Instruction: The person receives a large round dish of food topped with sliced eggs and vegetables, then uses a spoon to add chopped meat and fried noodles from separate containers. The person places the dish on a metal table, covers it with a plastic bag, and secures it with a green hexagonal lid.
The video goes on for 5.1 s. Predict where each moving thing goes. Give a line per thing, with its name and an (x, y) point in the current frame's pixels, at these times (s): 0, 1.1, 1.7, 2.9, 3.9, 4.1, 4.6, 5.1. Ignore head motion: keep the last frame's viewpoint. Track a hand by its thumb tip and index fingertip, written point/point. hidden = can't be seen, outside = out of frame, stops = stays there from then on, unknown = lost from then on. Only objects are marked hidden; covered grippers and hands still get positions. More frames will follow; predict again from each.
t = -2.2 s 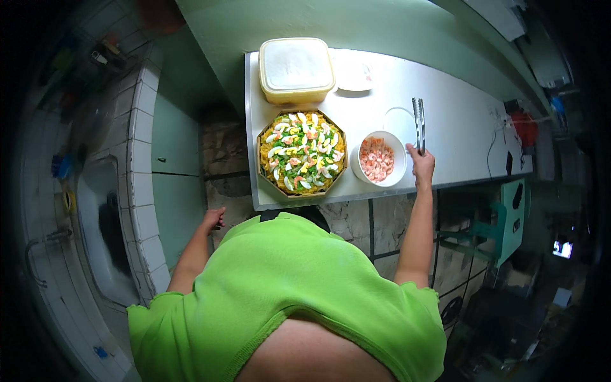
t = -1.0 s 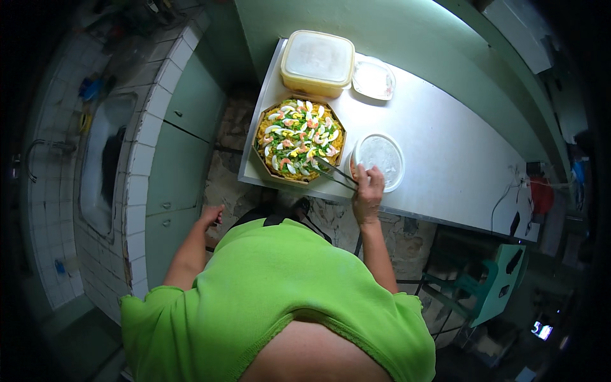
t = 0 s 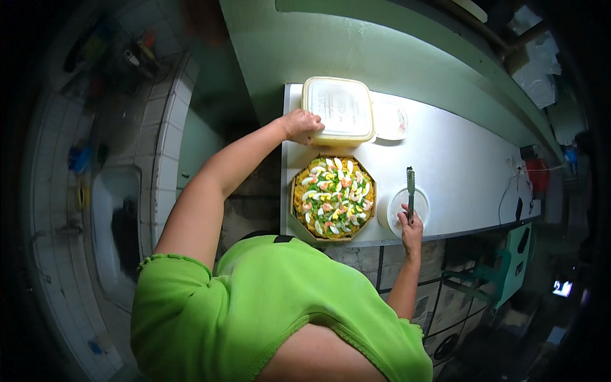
metal tongs: (411, 193) (359, 101) (365, 103) (341, 96) (357, 163) (357, 132) (335, 98) (356, 143)
yellow-rimmed hinged container lid: (339, 108) (336, 65) stops
left hand: (308, 138)/(313, 128) (278, 76)/(278, 67) (214, 235)/(214, 236) (220, 235)/(221, 237) (225, 226)/(226, 228) (224, 226)/(225, 228) (219, 231)/(220, 233) (222, 225)/(223, 228)
right hand: (402, 213)/(403, 205) (365, 108)/(371, 115) (377, 111)/(381, 115) (354, 105)/(361, 109) (378, 167)/(381, 168) (375, 140)/(378, 142) (347, 103)/(349, 104) (377, 160)/(375, 160)

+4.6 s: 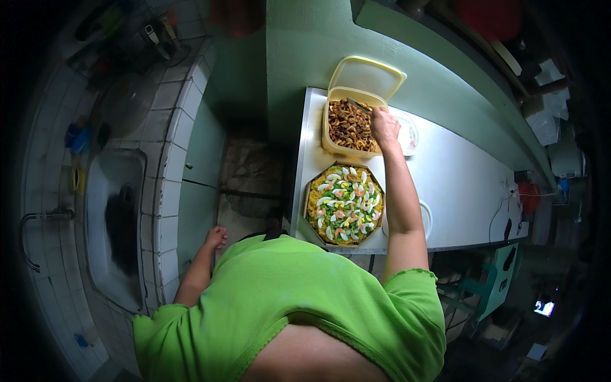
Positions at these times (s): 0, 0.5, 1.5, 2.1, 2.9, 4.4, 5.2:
metal tongs: (362, 107) (381, 154) (388, 175) (368, 148) (360, 193) (354, 134) (357, 201)
left hand: (225, 229)/(226, 231) (229, 223)/(229, 226) (234, 228)/(233, 230) (229, 233)/(229, 235) (235, 225)/(235, 228) (233, 237)/(233, 238) (238, 227)/(238, 229)
right hand: (373, 114)/(374, 115) (400, 172)/(396, 171) (403, 194)/(401, 193) (377, 154)/(383, 156) (376, 208)/(378, 203) (368, 145)/(370, 147) (381, 210)/(380, 208)

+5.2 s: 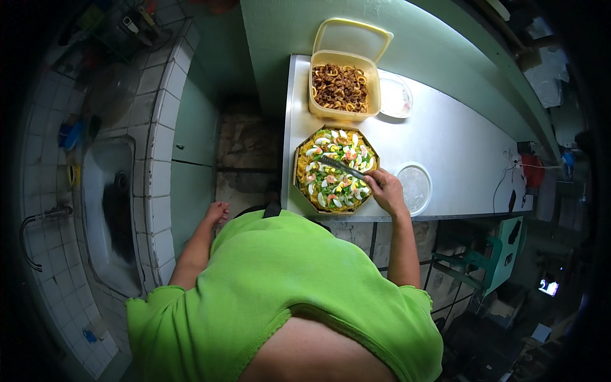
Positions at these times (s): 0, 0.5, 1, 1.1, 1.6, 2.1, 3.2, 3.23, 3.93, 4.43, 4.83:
metal tongs: (343, 167) (366, 89) (373, 87) (381, 99) (388, 174) (362, 110) (370, 113) (372, 114) (353, 197) (379, 120) (367, 113)
left hand: (227, 204)/(228, 206) (219, 210)/(220, 213) (223, 209)/(224, 212) (228, 208)/(229, 211) (252, 233)/(252, 234) (259, 239)/(258, 241) (248, 243)/(249, 244) (248, 244)/(248, 246) (251, 235)/(252, 236) (249, 240)/(249, 242) (244, 240)/(245, 241)
right hand: (369, 176)/(368, 175) (373, 93)/(380, 98) (390, 97)/(392, 101) (400, 113)/(400, 115) (403, 186)/(402, 187) (381, 116)/(379, 114) (386, 120)/(389, 121) (389, 121)/(391, 122) (377, 201)/(377, 198) (399, 131)/(398, 131) (381, 115)/(387, 120)

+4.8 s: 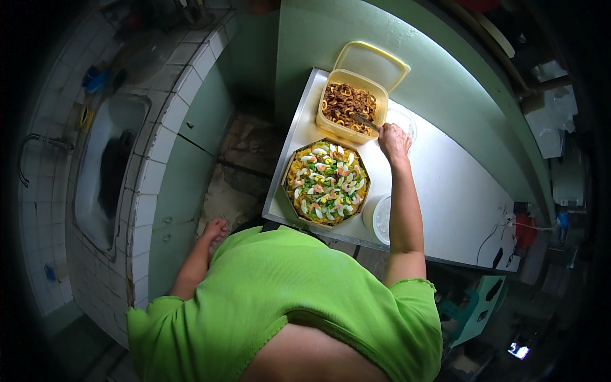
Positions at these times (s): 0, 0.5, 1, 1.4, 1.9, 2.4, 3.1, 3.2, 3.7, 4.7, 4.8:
metal tongs: (367, 122) (374, 142) (361, 214) (377, 161) (341, 114) (380, 196) (357, 219) (358, 221) (359, 227) (369, 122) (368, 122)
left hand: (225, 221)/(226, 223) (228, 218)/(228, 220) (235, 212)/(235, 213) (233, 211)/(233, 213) (223, 220)/(223, 222) (228, 215)/(227, 217) (230, 214)/(230, 216) (230, 215)/(230, 217) (233, 213)/(233, 215) (223, 198)/(224, 201) (220, 195)/(220, 198)
right hand: (379, 126)/(384, 133) (395, 153)/(394, 155) (382, 223)/(382, 222) (397, 178)/(396, 177) (349, 117)/(356, 121) (394, 214)/(397, 209) (373, 233)/(375, 232) (374, 235)/(376, 234) (372, 242)/(377, 235) (381, 128)/(385, 133) (378, 125)/(383, 130)

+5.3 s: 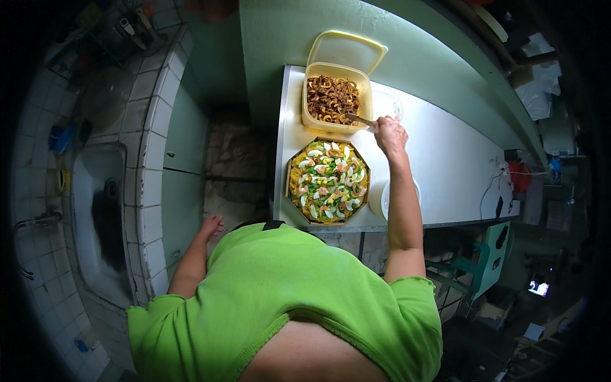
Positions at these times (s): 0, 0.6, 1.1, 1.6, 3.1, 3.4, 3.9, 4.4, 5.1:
metal tongs: (361, 119) (357, 174) (349, 123) (363, 128) (350, 116) (364, 114) (363, 125) (355, 94) (373, 167)
left hand: (221, 216)/(221, 218) (225, 217)/(225, 219) (223, 225)/(223, 228) (223, 225)/(223, 227) (226, 225)/(226, 226) (228, 228)/(229, 229) (229, 228)/(229, 229) (226, 237)/(227, 239) (229, 227)/(229, 228)
right hand: (375, 123)/(380, 127) (377, 186)/(377, 184) (367, 131)/(370, 128) (386, 139)/(387, 137) (362, 121)/(367, 122) (381, 117)/(384, 119) (382, 136)/(382, 138) (364, 100)/(368, 102) (394, 177)/(395, 177)

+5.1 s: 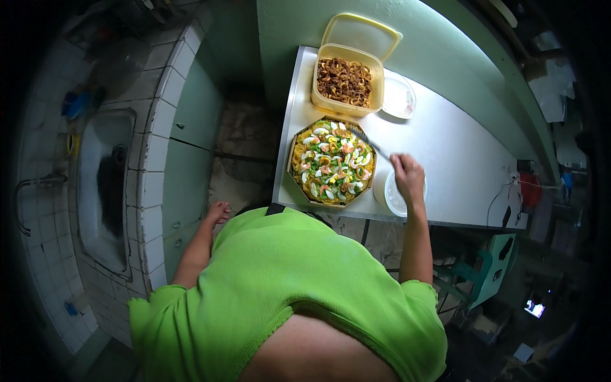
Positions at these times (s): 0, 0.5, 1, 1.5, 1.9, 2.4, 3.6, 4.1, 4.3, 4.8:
metal tongs: (372, 144) (365, 188) (381, 83) (375, 78) (389, 78) (378, 87) (399, 107) (386, 86) (393, 90) (393, 151)
left hand: (228, 203)/(228, 204) (234, 198)/(235, 200) (227, 203)/(227, 205) (222, 213)/(223, 215) (232, 198)/(232, 200) (232, 202)/(232, 204) (230, 206)/(230, 207) (221, 214)/(221, 217) (224, 214)/(223, 215) (236, 196)/(237, 198)
right hand: (394, 155)/(395, 157) (384, 201)/(384, 202) (391, 93)/(393, 96) (386, 82)/(391, 86) (404, 85)/(405, 89) (384, 90)/(389, 93) (416, 121)/(416, 122) (397, 90)/(399, 94) (412, 103)/(412, 105) (412, 172)/(409, 169)

